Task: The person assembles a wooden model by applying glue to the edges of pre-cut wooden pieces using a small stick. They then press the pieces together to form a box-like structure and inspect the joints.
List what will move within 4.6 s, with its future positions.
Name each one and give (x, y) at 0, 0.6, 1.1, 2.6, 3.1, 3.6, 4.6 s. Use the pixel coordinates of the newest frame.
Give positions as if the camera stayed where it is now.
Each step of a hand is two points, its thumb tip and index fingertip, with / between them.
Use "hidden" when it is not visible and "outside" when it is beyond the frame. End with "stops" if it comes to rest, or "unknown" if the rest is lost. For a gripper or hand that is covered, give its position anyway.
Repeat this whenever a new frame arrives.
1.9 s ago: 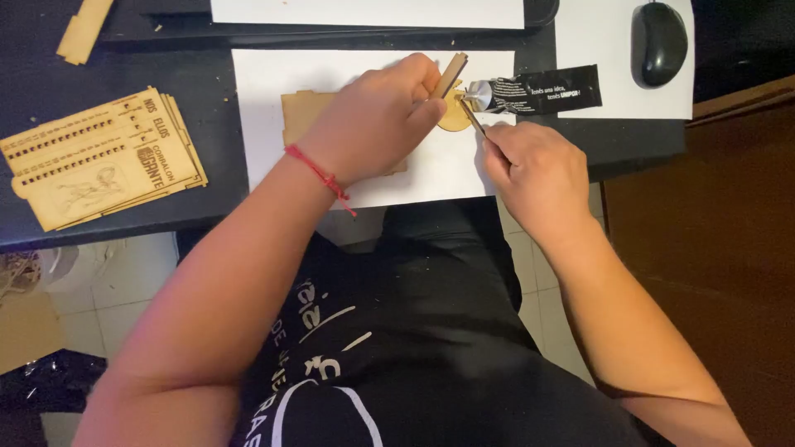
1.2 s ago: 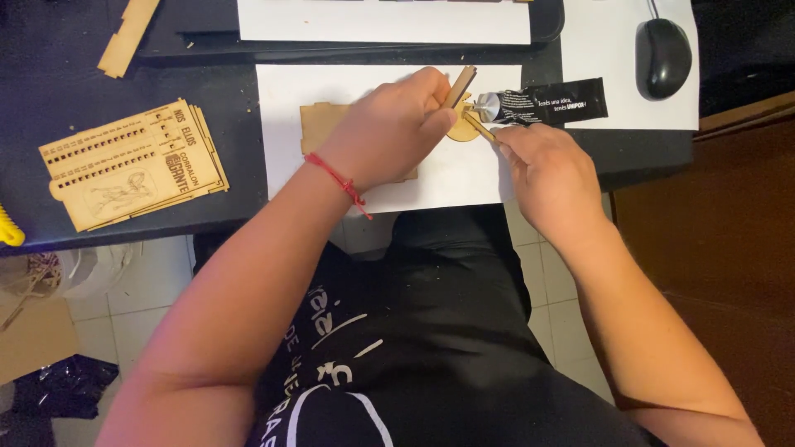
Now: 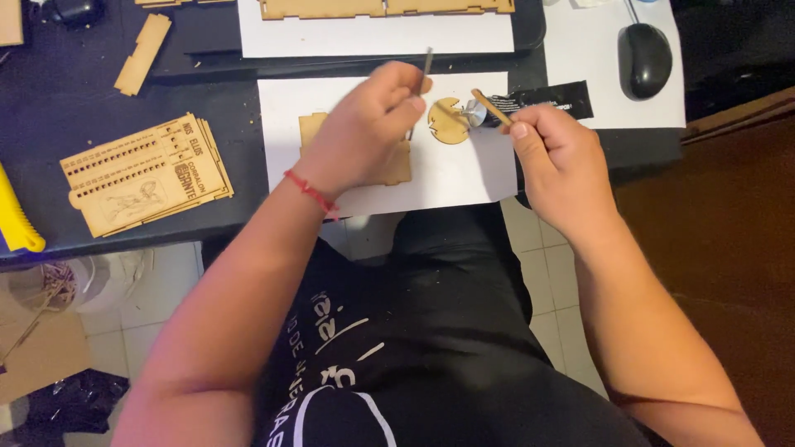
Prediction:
notched rectangular wooden strip: (422, 82) (366, 183) (379, 219) (399, 265) (398, 267) (397, 265) (410, 235)
thin wooden glue stick: (496, 112) (522, 80) (510, 151) (459, 239) (456, 234) (456, 271) (455, 266)
left hand: (418, 103)/(428, 91) (363, 204)/(372, 189) (373, 229)/(394, 245) (380, 271)/(381, 321) (381, 273)/(386, 308) (382, 269)/(381, 311) (395, 243)/(399, 253)
right hand: (521, 127)/(505, 136) (541, 100)/(536, 91) (528, 165)/(509, 154) (481, 243)/(477, 235) (480, 243)/(471, 233) (480, 275)/(474, 271) (481, 274)/(477, 266)

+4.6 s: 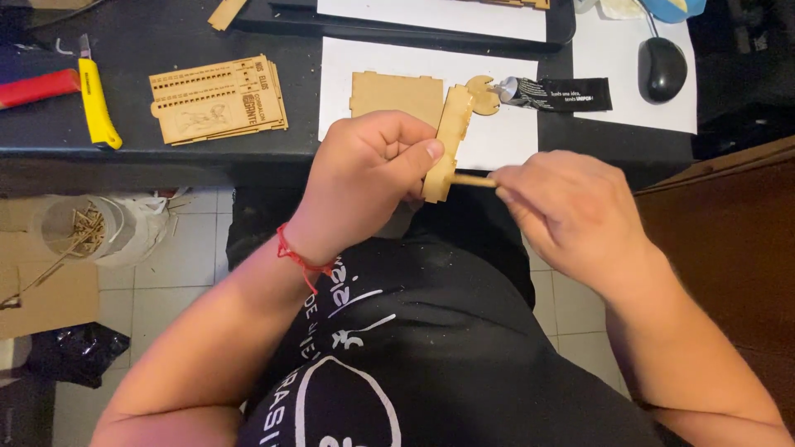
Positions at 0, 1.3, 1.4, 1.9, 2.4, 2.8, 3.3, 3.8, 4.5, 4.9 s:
notched rectangular wooden strip: (448, 143) (456, 156) (454, 158) (453, 165) (453, 173) (418, 138) (425, 142) (413, 147) (406, 147) (396, 126)
thin wooden glue stick: (482, 181) (496, 176) (505, 158) (506, 149) (506, 124) (525, 112) (500, 108) (502, 104) outside outside
left hand: (436, 148)/(436, 161) (437, 161)/(436, 181) (435, 161)/(433, 184) (434, 169)/(434, 197) (434, 176)/(435, 206) (402, 143)/(415, 146) (413, 147)/(415, 156) (400, 152)/(403, 163) (393, 152)/(398, 159) (384, 131)/(387, 138)
right hand: (505, 188)/(501, 184) (516, 176)/(511, 171) (535, 158)/(524, 153) (532, 144)/(522, 142) (540, 122)/(529, 117) (540, 119)/(534, 116) (512, 123)/(505, 127) (509, 118)/(509, 118) outside outside/(758, 5)

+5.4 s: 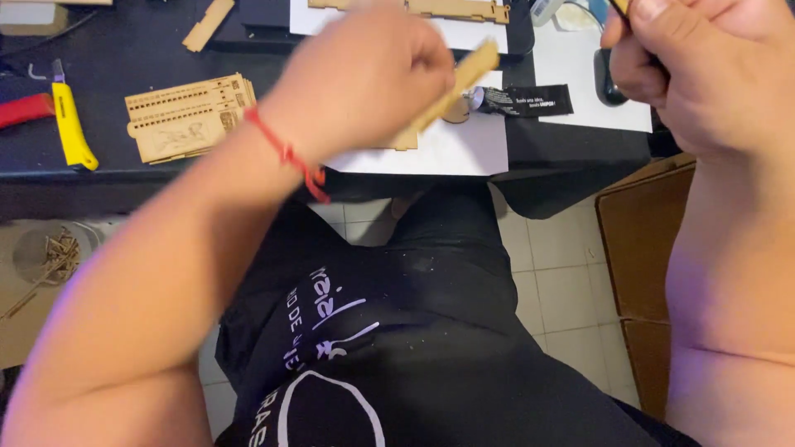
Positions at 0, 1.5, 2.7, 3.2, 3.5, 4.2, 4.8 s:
notched rectangular wooden strip: (445, 96) (448, 79) (445, 127) (441, 133) (441, 138) (437, 140) (440, 148)
thin wooden glue stick: (620, 6) (537, 124) (541, 100) (540, 99) (538, 108) (536, 110) (533, 127)
left hand: (432, 73)/(440, 106) (425, 71)/(422, 96) (431, 113)/(425, 138) (428, 117)/(426, 143) (428, 121)/(425, 147) (420, 122)/(420, 150) (423, 133)/(416, 164)
right hand: outside/(613, 36) (559, 124)/(552, 151) (554, 93)/(559, 99) (558, 90)/(565, 95) (550, 99)/(560, 102) (550, 104)/(561, 101) (567, 117)/(557, 127)

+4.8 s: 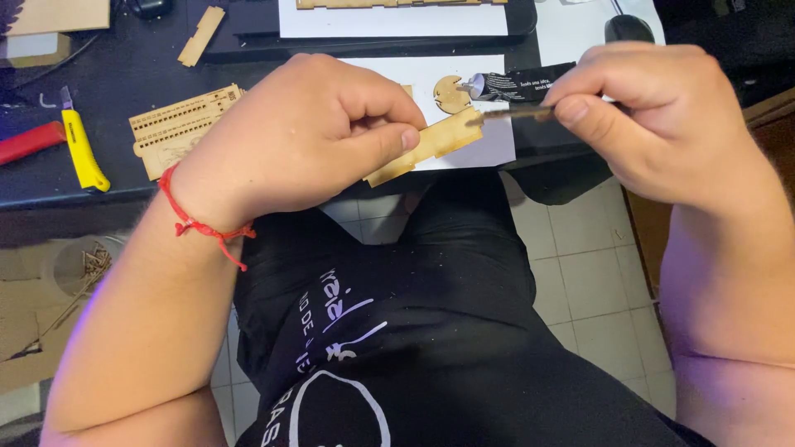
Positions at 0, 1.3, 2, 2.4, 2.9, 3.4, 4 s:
notched rectangular wooden strip: (425, 145) (419, 175) (407, 96) (405, 97) (392, 93) (392, 101) (390, 101)
thin wooden glue stick: (527, 113) hidden (480, 173) (469, 168) (468, 170) (463, 164) (462, 169)
left hand: (405, 132)/(402, 164) (405, 171)/(405, 188) (400, 104)/(401, 114) (397, 102)/(399, 112) (385, 106)/(386, 112) (384, 117)/(388, 121) (383, 116)/(386, 119)
right hand: (562, 101)/(554, 110) (618, 105)/(621, 100) (484, 180)/(492, 171) (470, 175)/(481, 168) (472, 174)/(479, 174) (468, 172)/(477, 170) (468, 178)/(477, 179)

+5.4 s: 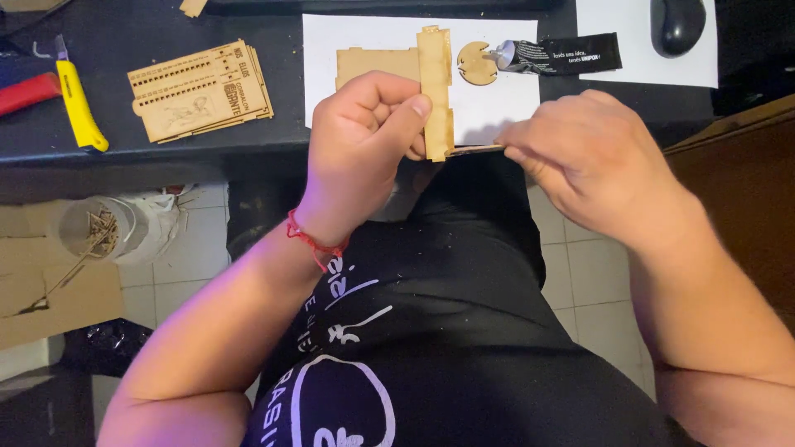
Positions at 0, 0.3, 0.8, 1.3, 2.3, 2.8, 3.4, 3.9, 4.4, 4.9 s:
notched rectangular wooden strip: (436, 94) (431, 92) (437, 101) (439, 102) (436, 109) (438, 118) (444, 127) (440, 130) stops
thin wooden glue stick: (484, 149) (484, 123) (488, 119) (480, 150) (489, 119) (503, 103) (485, 102) (517, 97) (496, 109) (491, 108)
left hand: (422, 104)/(426, 104) (415, 101)/(420, 101) (423, 107)/(427, 116) (426, 110)/(427, 120) (421, 116)/(424, 129) (421, 131)/(423, 141) (424, 138)/(428, 153) (424, 138)/(426, 158) (425, 142)/(427, 157) (423, 148)/(429, 167)
right hand: (512, 149)/(502, 141) (515, 111)/(505, 116) (512, 102)/(508, 108) (502, 134)/(499, 139) (527, 90)/(516, 110) (526, 83)/(529, 95) (500, 95)/(496, 94) (539, 95)/(529, 89) (539, 85)/(519, 101) (537, 74)/(515, 99)

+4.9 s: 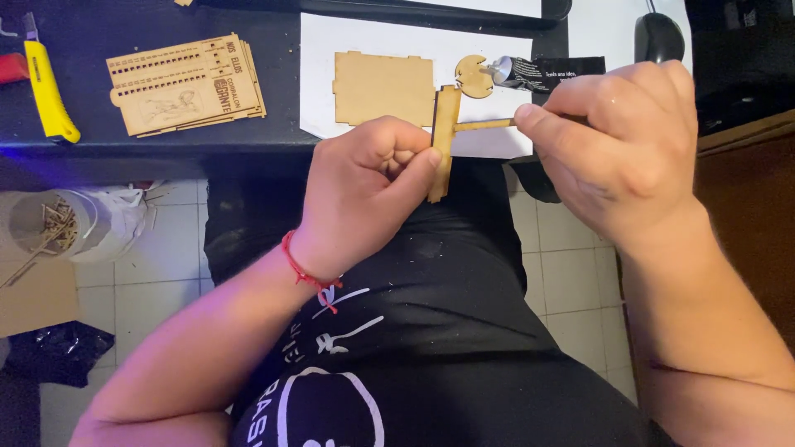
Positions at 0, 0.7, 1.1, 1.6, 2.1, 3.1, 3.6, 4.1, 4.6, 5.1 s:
notched rectangular wooden strip: (443, 144) (445, 149) (446, 150) (448, 155) (447, 153) (442, 150) (448, 157) (447, 157) (443, 154) (307, 118)
thin wooden glue stick: (497, 123) (501, 133) (513, 128) (510, 125) (507, 131) (499, 121) (511, 114) (509, 117) (504, 111) (482, 102)
left hand: (428, 159)/(434, 178) (427, 160)/(428, 176) (431, 156)/(429, 172) (432, 162)/(432, 180) (429, 166)/(430, 187) (428, 162)/(429, 179) (431, 162)/(427, 178) (433, 161)/(430, 178) (425, 168)/(426, 185) (297, 128)/(301, 137)
right hand: (543, 92)/(522, 116) (528, 125)/(526, 126) (540, 120)/(546, 119) (540, 111)/(538, 120) (535, 122)/(536, 129) (522, 115)/(532, 130) (532, 116)/(539, 118) (547, 110)/(535, 119) (547, 87)/(531, 107) (502, 113)/(493, 111)

